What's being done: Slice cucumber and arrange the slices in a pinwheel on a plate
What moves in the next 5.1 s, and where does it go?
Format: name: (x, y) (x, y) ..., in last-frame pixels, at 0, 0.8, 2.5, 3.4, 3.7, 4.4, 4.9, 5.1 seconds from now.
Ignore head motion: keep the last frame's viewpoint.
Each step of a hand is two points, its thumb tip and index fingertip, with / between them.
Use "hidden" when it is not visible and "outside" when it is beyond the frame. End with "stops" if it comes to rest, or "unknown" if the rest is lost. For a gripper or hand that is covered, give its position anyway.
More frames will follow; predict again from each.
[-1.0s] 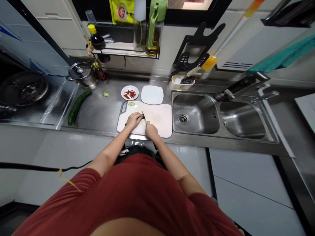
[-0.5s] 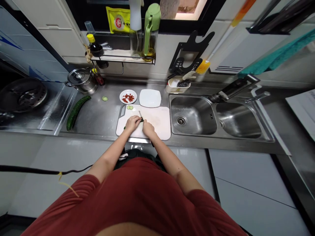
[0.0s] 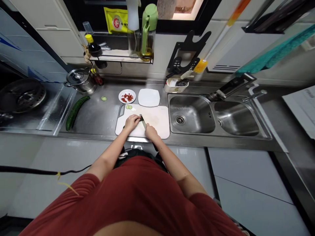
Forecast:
kitchen knife with black handle: (144, 124) (155, 122) (158, 125) (157, 124) (158, 123) (148, 121) (145, 120) (144, 120)
thin cucumber slice: hidden (151, 117) (132, 109) stops
left hand: (139, 119)/(141, 118) (137, 113)/(138, 112) (132, 110)/(131, 108) (132, 108)/(132, 107) (131, 108)/(131, 107) (139, 119)/(140, 118) stops
right hand: (148, 131)/(146, 128) (158, 126)/(156, 122) (162, 130)/(161, 126) (162, 130)/(160, 126) (160, 128)/(160, 125) (149, 124)/(149, 125) (146, 124)/(146, 124) (146, 124)/(146, 124)

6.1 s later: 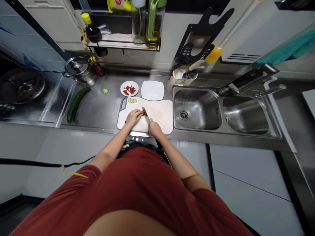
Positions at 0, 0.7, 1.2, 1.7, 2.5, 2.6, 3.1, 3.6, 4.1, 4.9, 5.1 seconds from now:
right hand: (150, 125)/(149, 123) (148, 122)/(147, 119) (149, 124)/(148, 122) (147, 121)/(146, 117) (147, 122)/(146, 118) (147, 121)/(146, 118) (149, 126)/(148, 123) stops

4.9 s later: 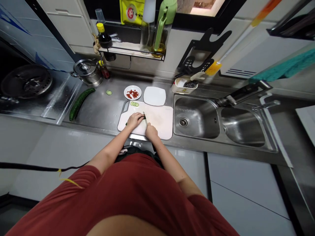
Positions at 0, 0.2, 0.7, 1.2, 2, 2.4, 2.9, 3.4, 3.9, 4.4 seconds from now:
kitchen knife with black handle: (146, 122) (146, 122) (145, 118) (147, 123) (145, 120) (147, 123) (148, 126) (155, 124) (159, 123) (159, 123)
left hand: (143, 118)/(145, 117) (143, 118)/(145, 117) (143, 118)/(144, 116) (143, 118)/(145, 116) (143, 118)/(144, 116) (143, 118)/(145, 116) (143, 118)/(144, 116) (143, 118)/(144, 114) (140, 111)/(141, 109) (148, 119)/(149, 116)
right hand: (149, 129)/(148, 127) (149, 130)/(148, 127) (147, 125)/(146, 122) (149, 131)/(148, 128) (148, 127)/(147, 124) (149, 131)/(148, 128) (150, 134)/(150, 131) (159, 130)/(159, 128) (164, 128)/(162, 123) (163, 126)/(161, 121)

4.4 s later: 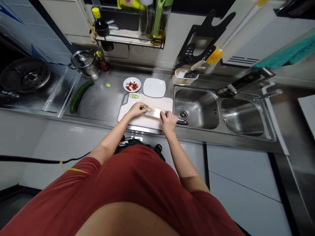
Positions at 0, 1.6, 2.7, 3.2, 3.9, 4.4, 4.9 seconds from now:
kitchen knife with black handle: (158, 114) (162, 115) (162, 114) (164, 107) (149, 109) stops
thin cucumber slice: (149, 109) (139, 97) stops
left hand: (148, 110)/(149, 107) (139, 98)/(139, 98) (138, 97)/(138, 96) (131, 100)/(131, 99) (143, 109)/(144, 108) stops
right hand: (163, 117)/(161, 112) (167, 120)/(166, 114) (167, 121)/(165, 115) (164, 114)/(162, 113) (150, 115)/(149, 115) (149, 115)/(149, 115) (149, 118)/(149, 117)

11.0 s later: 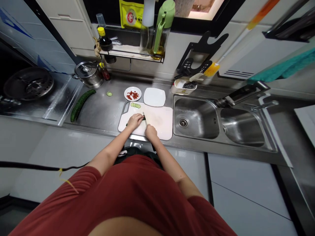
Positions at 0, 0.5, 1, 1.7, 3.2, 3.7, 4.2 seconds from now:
kitchen knife with black handle: (146, 123) (145, 120) (145, 120) (149, 120) (157, 122) stops
left hand: (143, 118)/(144, 118) (143, 118)/(144, 118) (142, 119)/(145, 118) (142, 118)/(144, 116) (137, 109)/(137, 108) (138, 107)/(140, 105) (140, 107)/(140, 106)
right hand: (148, 129)/(147, 128) (148, 127)/(147, 126) (147, 127)/(146, 126) (151, 126)/(151, 125) (162, 127)/(161, 122) stops

